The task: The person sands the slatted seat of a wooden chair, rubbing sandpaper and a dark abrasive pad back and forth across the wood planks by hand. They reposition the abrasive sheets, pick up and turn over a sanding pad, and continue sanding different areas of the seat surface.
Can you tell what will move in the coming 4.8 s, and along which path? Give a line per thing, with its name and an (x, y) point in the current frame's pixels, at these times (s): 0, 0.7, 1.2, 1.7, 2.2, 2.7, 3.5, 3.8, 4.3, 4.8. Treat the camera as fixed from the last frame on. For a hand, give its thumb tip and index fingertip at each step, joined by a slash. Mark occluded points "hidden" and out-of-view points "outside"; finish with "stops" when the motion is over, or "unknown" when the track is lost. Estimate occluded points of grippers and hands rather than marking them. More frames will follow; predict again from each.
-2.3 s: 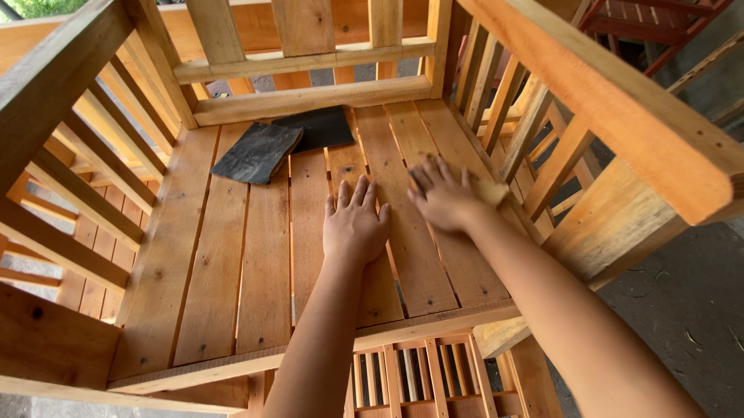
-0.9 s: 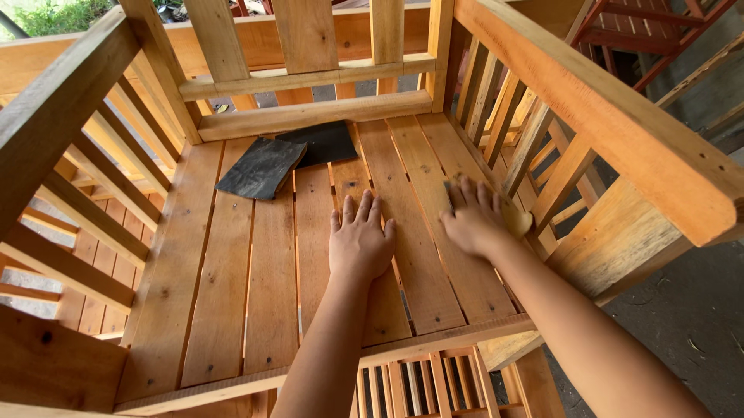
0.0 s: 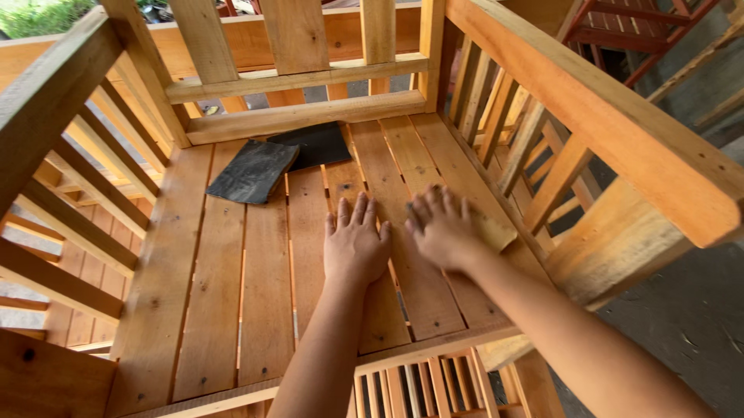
folded sandpaper sheet with tan backing and dark grey grit: (472, 225) (483, 212) (469, 281) (426, 210) (433, 220) (446, 280) (460, 284) (426, 212) (462, 284) (421, 201)
left hand: (387, 221)/(369, 196) (386, 220)/(371, 195) (367, 235)/(349, 210) (359, 227)/(341, 202) stops
right hand: (408, 216)/(416, 189) (426, 197)/(438, 172) (403, 304)/(406, 255) (362, 212)/(373, 180) (372, 219)/(381, 187) (399, 304)/(388, 266) (402, 308)/(403, 259) (372, 214)/(379, 183) (397, 301)/(401, 254) (364, 202)/(371, 173)

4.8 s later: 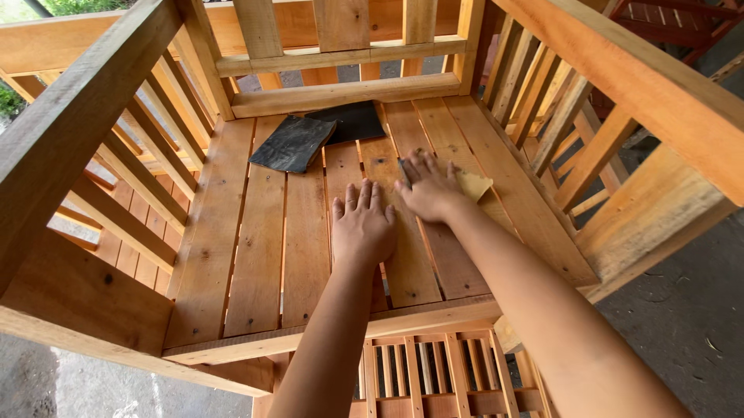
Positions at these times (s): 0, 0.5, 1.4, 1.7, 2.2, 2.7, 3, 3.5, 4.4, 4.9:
folded sandpaper sheet with tan backing and dark grey grit: (450, 183) (472, 229) (454, 184) (454, 194) (456, 188) (484, 251) (455, 189) (477, 238) (456, 196) (425, 141)
left hand: (388, 204)/(373, 180) (391, 206)/(374, 182) (392, 207)/(375, 182) (391, 205)/(374, 181) (392, 206)/(375, 182) (390, 207)/(374, 183) (392, 208)/(374, 183) (389, 206)/(370, 182) (384, 175)/(365, 153) (383, 171)/(360, 150)
right hand: (394, 182)/(401, 155) (408, 227)/(415, 195) (400, 185)/(406, 157) (401, 200)/(405, 171) (399, 188)/(406, 158) (426, 267)/(426, 225) (402, 190)/(409, 160) (419, 257)/(419, 217) (408, 212)/(407, 180) (381, 146)/(387, 124)

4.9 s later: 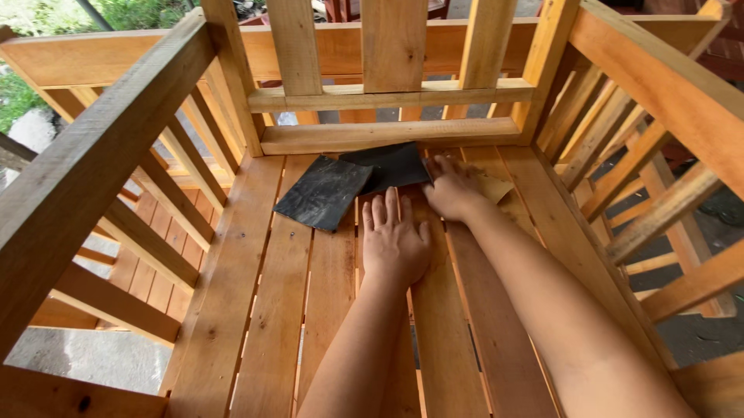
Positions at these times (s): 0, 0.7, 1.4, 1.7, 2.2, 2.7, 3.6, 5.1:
folded sandpaper sheet with tan backing and dark grey grit: (471, 185) (470, 178) (472, 178) (501, 235) (474, 177) (512, 232) (494, 201) (527, 239)
right hand: (422, 186)/(430, 161) (424, 176)/(428, 153) (427, 176)/(430, 156) (450, 243)/(449, 210) (427, 173)/(433, 151) (458, 235)/(462, 201) (444, 199)/(447, 175) (468, 239)/(475, 204)

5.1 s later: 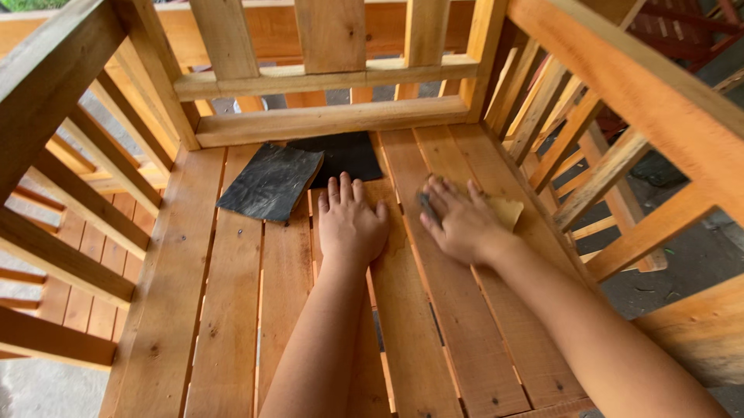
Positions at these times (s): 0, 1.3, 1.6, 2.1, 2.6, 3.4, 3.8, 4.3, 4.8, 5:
folded sandpaper sheet with tan backing and dark grey grit: (475, 211) (448, 177) (475, 231) (448, 168) (472, 184) (489, 188) (474, 173) (444, 169) (468, 216) (447, 185)
right hand: (421, 216)/(426, 181) (396, 178)/(408, 151) (420, 242)/(424, 201) (398, 166)/(410, 140) (421, 184)/(432, 156) (435, 181)/(449, 156) (419, 168)/(430, 143) (392, 168)/(401, 141) (417, 234)/(417, 197) (397, 193)/(400, 163)

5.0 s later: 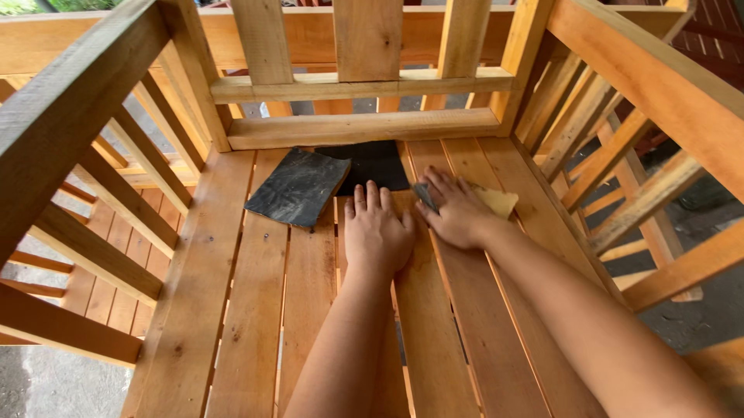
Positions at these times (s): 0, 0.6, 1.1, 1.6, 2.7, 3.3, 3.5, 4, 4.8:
folded sandpaper sheet with tan backing and dark grey grit: (470, 201) (482, 240) (447, 172) (499, 291) (474, 231) (507, 302) (480, 247) (464, 319) (456, 295)
left hand: (405, 210)/(378, 187) (400, 210)/(378, 185) (397, 211)/(377, 185) (396, 222)/(376, 195) (400, 281)/(383, 244) (397, 279)/(382, 245) (386, 268)/(370, 238) (368, 283)/(359, 251) (364, 278)/(359, 250)
right hand: (418, 206)/(422, 175) (430, 255)/(431, 216) (401, 174)/(406, 145) (440, 310)/(441, 259) (414, 229)/(425, 194) (441, 305)/(444, 257) (419, 239)/(432, 204) (416, 337)/(419, 281) (388, 306)/(390, 259)

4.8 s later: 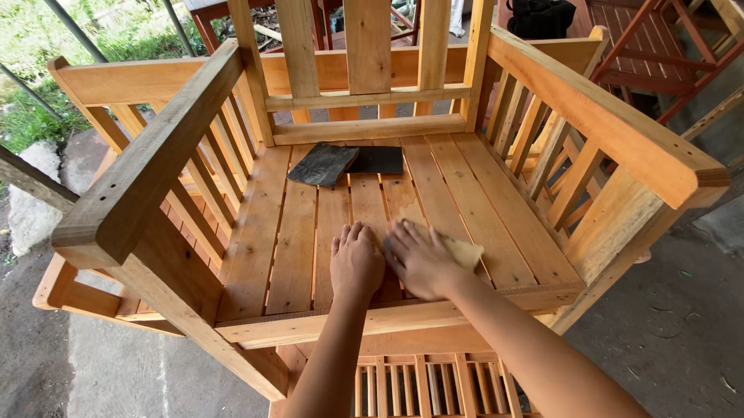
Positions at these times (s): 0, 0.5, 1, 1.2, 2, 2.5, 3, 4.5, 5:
folded sandpaper sheet with tan backing and dark grey grit: (438, 248) (446, 258) (448, 253) (435, 226) (451, 256) (425, 206) (422, 209) (416, 227) (398, 211)
left hand: (369, 244)/(365, 225) (373, 237)/(368, 227) (374, 237)/(373, 228) (374, 235)/(371, 226) (374, 235)/(375, 226) (379, 241)/(379, 218) (398, 225)/(394, 200) (360, 240)/(360, 231) (360, 240)/(359, 234)
right hand: (387, 256)/(388, 227) (396, 275)/(394, 246) (411, 269)/(399, 245) (393, 236)/(390, 217) (410, 268)/(410, 263) (432, 201)/(430, 225) (413, 238)/(422, 245) (423, 238)/(436, 239) (410, 236)/(425, 242)

